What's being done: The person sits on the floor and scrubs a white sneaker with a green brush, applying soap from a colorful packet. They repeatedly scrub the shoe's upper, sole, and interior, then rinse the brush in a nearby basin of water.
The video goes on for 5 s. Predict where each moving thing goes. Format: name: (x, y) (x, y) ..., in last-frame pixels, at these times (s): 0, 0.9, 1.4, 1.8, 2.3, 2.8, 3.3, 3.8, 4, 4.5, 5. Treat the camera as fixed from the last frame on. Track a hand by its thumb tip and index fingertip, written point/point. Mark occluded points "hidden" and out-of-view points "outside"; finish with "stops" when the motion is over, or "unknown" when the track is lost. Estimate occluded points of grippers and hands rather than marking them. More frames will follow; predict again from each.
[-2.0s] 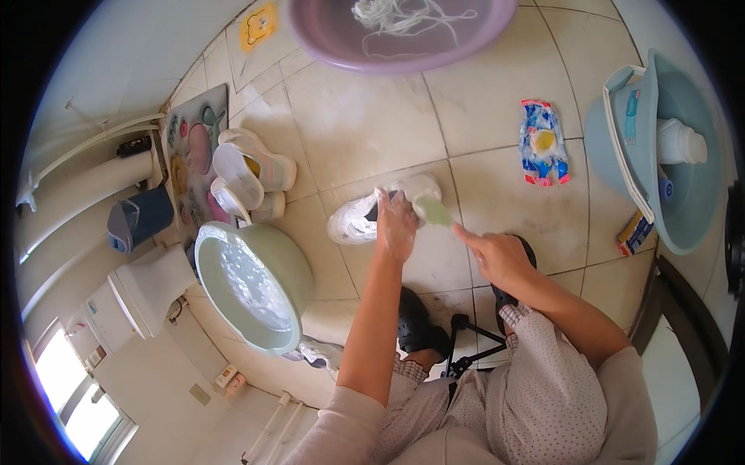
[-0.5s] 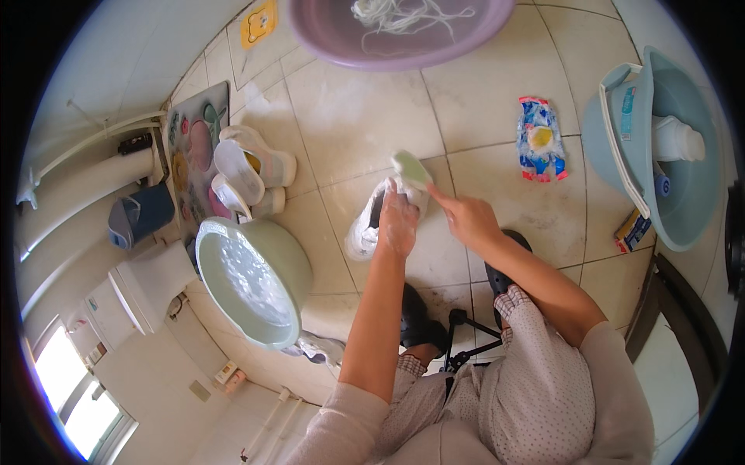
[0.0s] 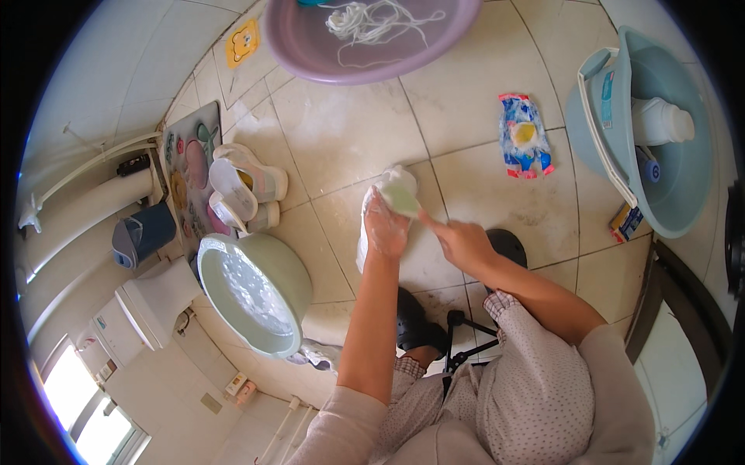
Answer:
white sneaker: (384, 219) (393, 217) (394, 218) (396, 223) (393, 226) (389, 222) (365, 222) (362, 222) stops
green scrub brush: (406, 203) (422, 202) (432, 197) (423, 207) (416, 204) (410, 191) (407, 183) (394, 172) (418, 197) (404, 182) (394, 180)
left hand: (373, 189)/(390, 177) (376, 188)/(386, 183) (374, 192)/(381, 185) (384, 187)/(391, 181) (381, 199)/(384, 187) (372, 200)/(375, 191) (391, 215)/(381, 205) (384, 225)/(383, 210) (380, 226)/(384, 212) (388, 228)/(382, 213) (392, 227)/(390, 211)
right hand: (443, 235)/(423, 209) (453, 233)/(435, 208) (463, 228)/(441, 201) (452, 240)/(435, 214) (442, 230)/(427, 212) (438, 224)/(422, 205) (438, 209)/(421, 192) (427, 199)/(412, 188) (443, 215)/(427, 205) (435, 196)/(417, 191) (433, 196)/(414, 191)

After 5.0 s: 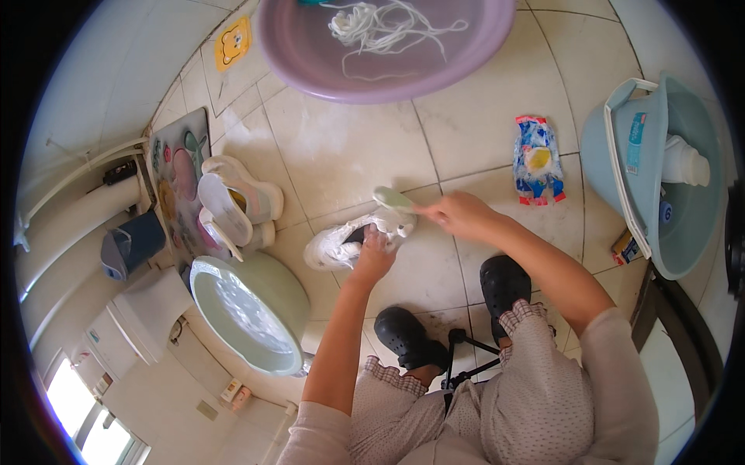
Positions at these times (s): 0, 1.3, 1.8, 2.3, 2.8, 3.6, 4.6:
white sneaker: (359, 238) (387, 245) (391, 236) (387, 238) (381, 239) (381, 239) (385, 231)
green scrub brush: (399, 202) (419, 222) (404, 206) (389, 204) (366, 199) (404, 209) (416, 211)
left hand: (394, 246)/(391, 230) (367, 216)/(371, 210) (346, 203)/(358, 196) (339, 202)/(351, 195) (331, 203)/(345, 192) (355, 211)/(367, 215) (384, 251)/(378, 227)
right hand: (440, 220)/(421, 214) (453, 253)/(432, 230) (436, 238)/(419, 211) (427, 240)/(408, 215) (413, 236)/(389, 212) (443, 243)/(423, 223) (450, 239)/(435, 219)

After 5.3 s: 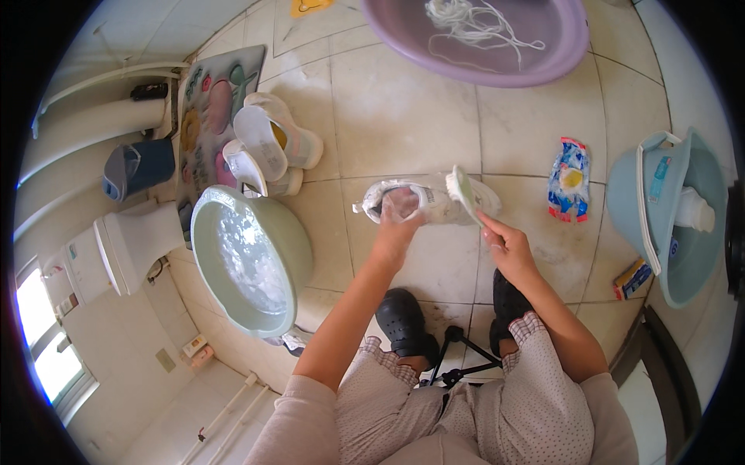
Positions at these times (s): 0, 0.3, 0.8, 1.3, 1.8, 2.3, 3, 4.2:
white sneaker: (428, 200) (430, 202) (433, 203) (431, 203) (429, 203) (425, 207) (432, 205) (399, 214)
green scrub brush: (467, 196) (468, 201) (449, 222) (460, 182) (425, 219) (451, 197) (484, 173) (394, 213)
left hand: (422, 211)/(409, 188) (421, 206)/(409, 193) (431, 217)/(437, 205) (406, 202)/(422, 189) (415, 210)/(424, 194) (416, 225)/(417, 207) (424, 199)/(419, 167) (352, 200)/(364, 191)
right hand: (483, 232)/(479, 210) (485, 239)/(481, 218) (481, 266)/(467, 231) (478, 239)/(465, 205) (463, 260)/(445, 229) (473, 240)/(456, 212) (506, 219)/(498, 191) (445, 240)/(419, 218)

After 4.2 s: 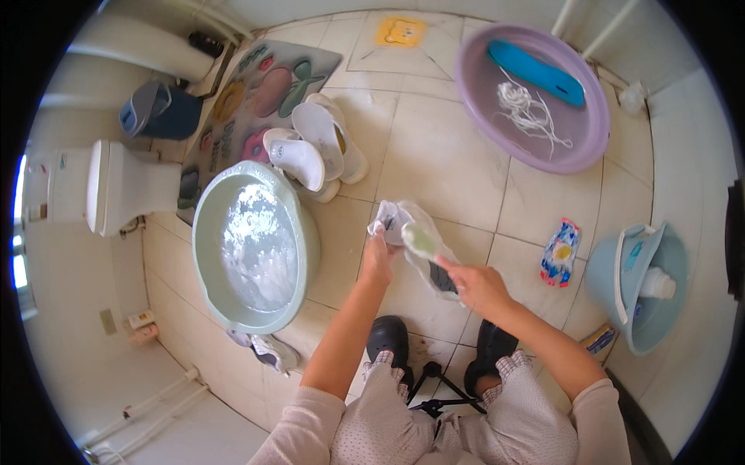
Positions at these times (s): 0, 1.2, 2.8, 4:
white sneaker: (419, 249) (449, 241) (427, 242) (444, 237)
green scrub brush: (425, 245) (417, 239) (468, 250) (473, 231)
left hand: (382, 223)/(392, 220) (408, 245)/(424, 240) (401, 227)/(392, 206) (440, 227)/(439, 216)
right hand: (462, 278)/(446, 255) (435, 278)/(425, 254) (499, 266)/(488, 255) (510, 249)/(489, 236)

